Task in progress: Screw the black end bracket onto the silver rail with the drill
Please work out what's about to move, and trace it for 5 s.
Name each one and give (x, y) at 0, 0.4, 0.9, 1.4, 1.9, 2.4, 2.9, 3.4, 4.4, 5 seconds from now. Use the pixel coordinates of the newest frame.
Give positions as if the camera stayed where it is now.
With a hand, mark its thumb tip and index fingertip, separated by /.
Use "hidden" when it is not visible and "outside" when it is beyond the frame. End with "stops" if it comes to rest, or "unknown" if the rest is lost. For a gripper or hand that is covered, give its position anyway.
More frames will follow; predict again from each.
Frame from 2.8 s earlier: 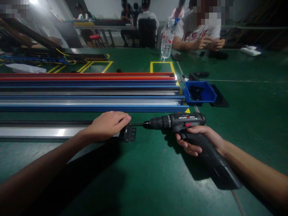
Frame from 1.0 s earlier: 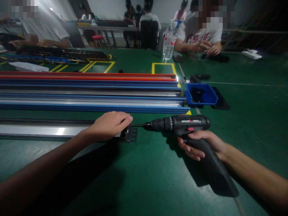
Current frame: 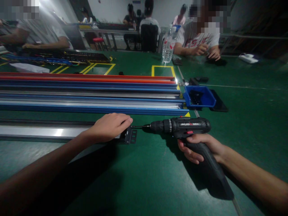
right hand: (188, 139)/(183, 147) (188, 140)/(183, 147) (188, 138)/(181, 145) (187, 137)/(180, 144) (187, 136)/(180, 144) (188, 136)/(179, 143) stops

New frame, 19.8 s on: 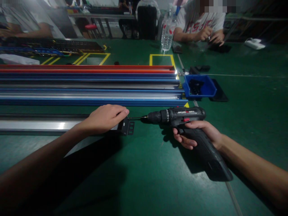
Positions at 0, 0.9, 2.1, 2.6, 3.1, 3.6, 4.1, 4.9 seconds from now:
right hand: (186, 124)/(175, 132) (185, 128)/(179, 136) (186, 130)/(180, 137) (185, 129)/(179, 137) (186, 128)/(179, 136) (186, 126)/(177, 134) stops

